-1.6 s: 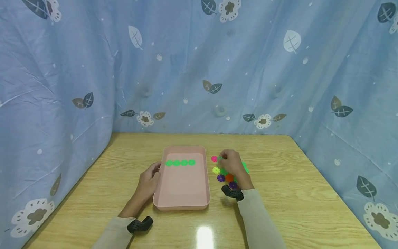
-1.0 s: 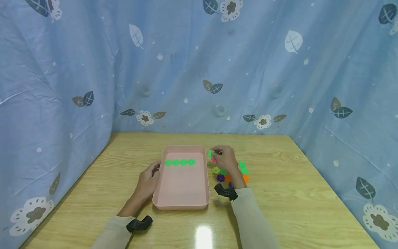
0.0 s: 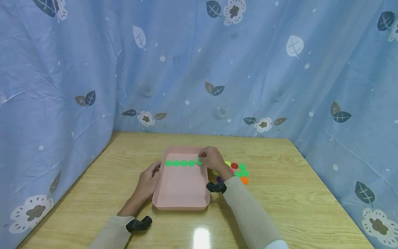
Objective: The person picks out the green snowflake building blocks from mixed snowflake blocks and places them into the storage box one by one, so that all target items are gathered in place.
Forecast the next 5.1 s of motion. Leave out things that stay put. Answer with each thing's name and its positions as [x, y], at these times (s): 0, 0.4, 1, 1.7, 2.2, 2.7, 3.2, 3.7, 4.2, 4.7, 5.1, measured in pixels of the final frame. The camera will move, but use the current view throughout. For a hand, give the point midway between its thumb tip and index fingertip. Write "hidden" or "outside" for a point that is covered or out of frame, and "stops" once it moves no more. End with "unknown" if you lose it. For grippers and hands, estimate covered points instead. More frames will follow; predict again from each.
green snowflake block: [223, 174] [223, 174] [223, 174] [223, 174] [223, 174] [223, 174] [223, 174] [223, 173] [222, 171] [211, 162] [201, 160]
right hand: [199, 159] [199, 160] [200, 163] [201, 156] [213, 156] [219, 161] [224, 171] [224, 175] [223, 171] [212, 161] [201, 158]

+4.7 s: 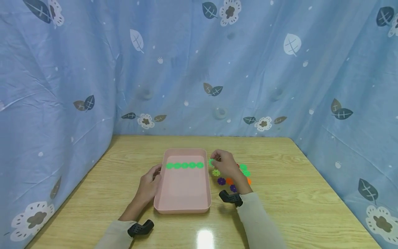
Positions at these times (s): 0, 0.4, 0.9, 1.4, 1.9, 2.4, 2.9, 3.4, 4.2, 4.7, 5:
green snowflake block: [211, 163] [201, 161] [187, 162] [175, 158] [172, 165] [170, 171] stops
right hand: [212, 162] [201, 159] [187, 161] [175, 155] [172, 164] [172, 171] [171, 171] [170, 169] [193, 155] [206, 154] [221, 149]

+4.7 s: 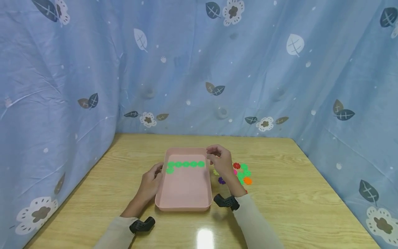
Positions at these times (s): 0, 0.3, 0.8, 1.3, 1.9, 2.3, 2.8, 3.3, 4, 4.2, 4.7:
green snowflake block: [244, 167] [244, 167] hidden hidden [244, 166] [244, 165] [243, 165] [243, 162] [218, 150] [210, 151] [188, 155]
right hand: [208, 153] [223, 148] [239, 153] [241, 162] [243, 165] [244, 166] [245, 166] [246, 161] [220, 148] [212, 149] [189, 153]

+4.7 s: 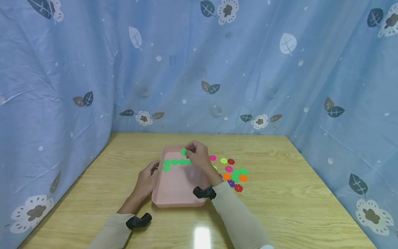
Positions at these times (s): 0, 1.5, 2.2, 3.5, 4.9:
green snowflake block: [184, 152] [174, 168] stops
right hand: [186, 150] [177, 165] [177, 160] [208, 155] [244, 171]

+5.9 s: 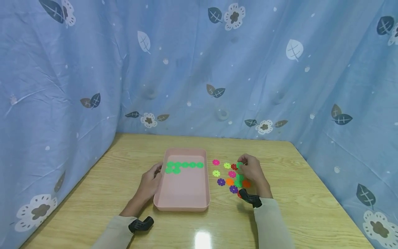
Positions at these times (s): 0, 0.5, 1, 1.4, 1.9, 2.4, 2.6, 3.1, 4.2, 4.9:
green snowflake block: [240, 165] [218, 156] [201, 154] [189, 161] [186, 169] stops
right hand: [241, 165] [220, 155] [202, 153] [190, 159] [188, 168] [188, 167] [189, 165] [196, 162] [231, 160] [239, 177]

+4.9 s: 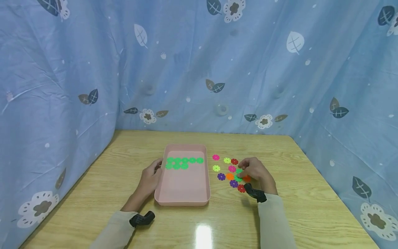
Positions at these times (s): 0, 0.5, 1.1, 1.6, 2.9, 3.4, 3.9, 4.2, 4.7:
green snowflake block: [239, 172] [241, 170] [239, 161] [225, 150] [191, 164] stops
right hand: [239, 173] [242, 173] [237, 165] [224, 151] [192, 161] [192, 166] [190, 169] [190, 169] [192, 160]

